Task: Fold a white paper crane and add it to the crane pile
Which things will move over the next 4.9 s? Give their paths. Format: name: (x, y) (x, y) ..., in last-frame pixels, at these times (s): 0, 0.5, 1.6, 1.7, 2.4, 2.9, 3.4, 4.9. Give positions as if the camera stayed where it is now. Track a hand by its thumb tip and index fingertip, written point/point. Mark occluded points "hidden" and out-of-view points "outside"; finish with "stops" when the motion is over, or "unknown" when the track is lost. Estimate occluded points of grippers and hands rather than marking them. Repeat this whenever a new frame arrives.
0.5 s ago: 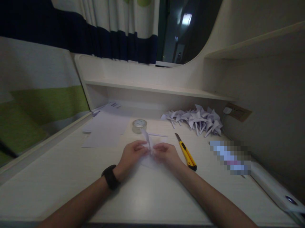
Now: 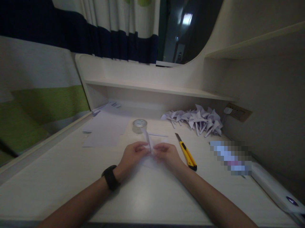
left hand: (149, 151)/(149, 145) (149, 150)/(149, 145) (148, 150)/(148, 144) (148, 150)/(148, 144) (148, 151)/(149, 145) (149, 151)/(150, 145) (147, 150)/(149, 144) (150, 146)/(147, 156)

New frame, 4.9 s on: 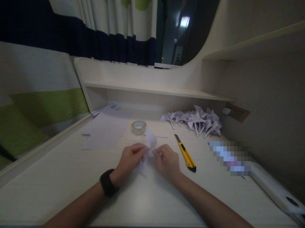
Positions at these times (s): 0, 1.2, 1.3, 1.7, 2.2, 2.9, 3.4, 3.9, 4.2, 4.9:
white folded paper pinwheel: (150, 148) (151, 147) (152, 147) (152, 147) (151, 147) (152, 147) (145, 154) (144, 151) (142, 151) (146, 152)
left hand: (148, 148)/(146, 158) (149, 148)/(146, 156) (150, 148)/(146, 158) (149, 147)/(148, 156) (148, 150)/(145, 157) (150, 151)/(149, 150) (140, 145)/(138, 146) (139, 147)/(136, 145) (139, 145)/(137, 146) (143, 146)/(143, 148)

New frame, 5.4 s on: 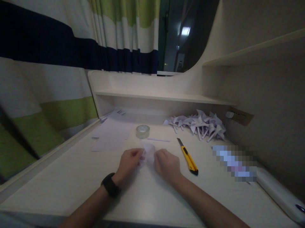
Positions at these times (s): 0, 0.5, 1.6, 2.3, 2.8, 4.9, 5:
white folded paper pinwheel: (149, 153) (149, 155) (148, 158) (150, 161) (151, 164) (152, 159) (152, 159)
left hand: (145, 149)/(145, 153) (147, 150)/(146, 154) (141, 150)/(143, 152) (144, 160)/(148, 161) (148, 161)/(146, 163) unknown

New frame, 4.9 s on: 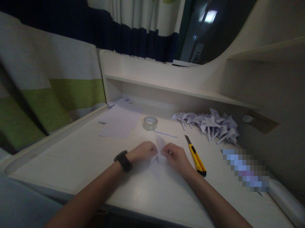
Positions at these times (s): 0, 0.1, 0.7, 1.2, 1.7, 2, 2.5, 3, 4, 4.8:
white folded paper pinwheel: (159, 153) (159, 152) (158, 155) (158, 155) (158, 154) (159, 154) (160, 148) (162, 142) (168, 140) (167, 140)
right hand: (165, 153)/(163, 155) (165, 153)/(162, 155) (165, 153)/(162, 155) (166, 152)/(162, 154) (165, 153)/(162, 155) (166, 151)/(162, 154) (165, 149)/(164, 150) (166, 146)/(171, 145) (170, 151)/(172, 146) (167, 152)/(170, 145)

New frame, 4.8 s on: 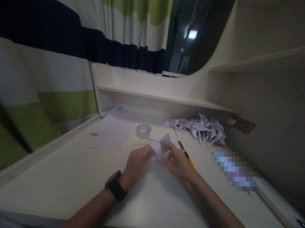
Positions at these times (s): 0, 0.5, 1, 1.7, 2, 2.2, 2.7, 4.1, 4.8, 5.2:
left hand: (150, 152)/(150, 157) (152, 154)/(149, 157) (151, 154)/(148, 158) (153, 156)/(151, 159) (154, 157)/(153, 159) (156, 157)/(154, 158) (156, 156)/(152, 158) (154, 143)/(154, 150) (155, 148)/(160, 149) (155, 147)/(160, 148)
right hand: (160, 160)/(163, 152) (159, 161)/(162, 153) (158, 160)/(163, 154) (157, 159)/(161, 155) (158, 157)/(162, 155) (158, 157)/(162, 155) (158, 158)/(161, 155) (165, 152)/(164, 151) stops

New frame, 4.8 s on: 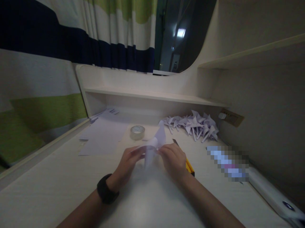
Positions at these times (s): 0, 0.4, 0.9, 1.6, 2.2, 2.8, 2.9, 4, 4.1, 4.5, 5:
white folded paper pinwheel: (153, 145) (154, 145) (154, 146) (153, 147) (150, 152) (149, 154) (149, 154) (151, 153) (151, 154) (153, 154) (166, 145)
left hand: (148, 149)/(153, 149) (148, 148)/(153, 149) (148, 148)/(153, 150) (147, 156)/(152, 155) (148, 152)/(149, 157) (150, 154)/(154, 151) (150, 154)/(154, 151) (150, 153)/(146, 159) (150, 153)/(146, 159) (148, 151)/(148, 159) (147, 140)/(147, 146)
right hand: (160, 152)/(158, 152) (160, 152)/(158, 152) (160, 152)/(158, 152) (160, 151)/(159, 151) (158, 154)/(157, 156) (155, 157)/(155, 160) (156, 157)/(155, 160) (156, 157)/(153, 156) (158, 156)/(153, 156) (159, 155)/(155, 155) (171, 144)/(168, 143)

